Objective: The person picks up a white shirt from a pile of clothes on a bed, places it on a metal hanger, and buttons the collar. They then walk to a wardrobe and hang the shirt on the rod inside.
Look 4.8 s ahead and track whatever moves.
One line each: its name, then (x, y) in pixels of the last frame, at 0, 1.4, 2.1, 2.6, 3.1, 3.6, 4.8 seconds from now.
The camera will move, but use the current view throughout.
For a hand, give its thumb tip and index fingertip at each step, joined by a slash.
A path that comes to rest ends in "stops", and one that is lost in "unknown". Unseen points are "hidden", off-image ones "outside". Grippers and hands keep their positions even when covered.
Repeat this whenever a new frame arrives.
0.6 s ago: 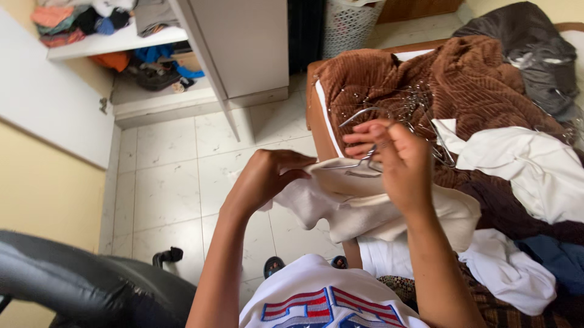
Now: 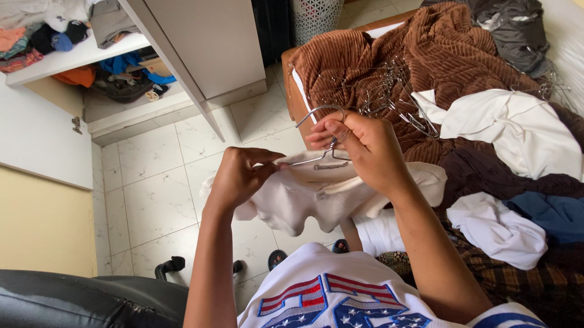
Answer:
cream white collared shirt: (319, 195) (308, 188) (310, 195) (313, 191) (306, 167) (290, 174) (149, 102)
metal wire hanger: (329, 150) (301, 122) (302, 139) (322, 135) (334, 107) (270, 122) (111, 50)
left hand: (280, 165)/(280, 155) (296, 138)/(294, 133) (289, 141)/(302, 133) (302, 140)/(316, 126) (239, 156)/(230, 146) (265, 142)/(235, 135) (126, 119)/(138, 130)
right hand: (328, 123)/(315, 130) (314, 101)/(303, 94) (307, 115)/(302, 120) (325, 102)/(323, 101) (342, 76)/(336, 81) (267, 104)/(268, 107) (111, 19)/(114, 15)

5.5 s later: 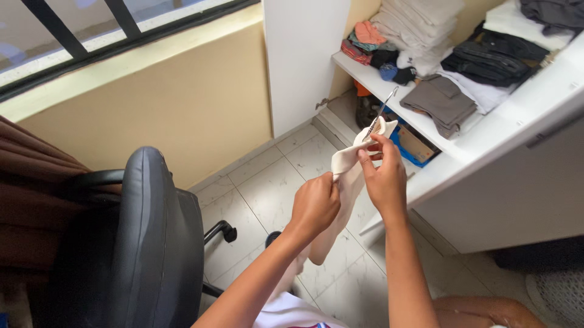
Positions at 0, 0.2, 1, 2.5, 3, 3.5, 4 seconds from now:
cream white collared shirt: (345, 182) (338, 148) (347, 69) (367, 77) (352, 73) (409, 0) outside
metal wire hanger: (370, 129) (364, 99) (373, 46) (392, 57) (387, 51) outside outside
left hand: (333, 182)/(332, 191) (329, 148)/(326, 158) (314, 137)/(314, 140) (335, 126)/(325, 131) (329, 111)/(316, 116) (387, 19)/(380, 31) unknown
right hand: (362, 150)/(372, 136) (355, 111)/(362, 114) (372, 46)/(366, 49) (388, 55)/(386, 58) (386, 46)/(384, 52) outside outside

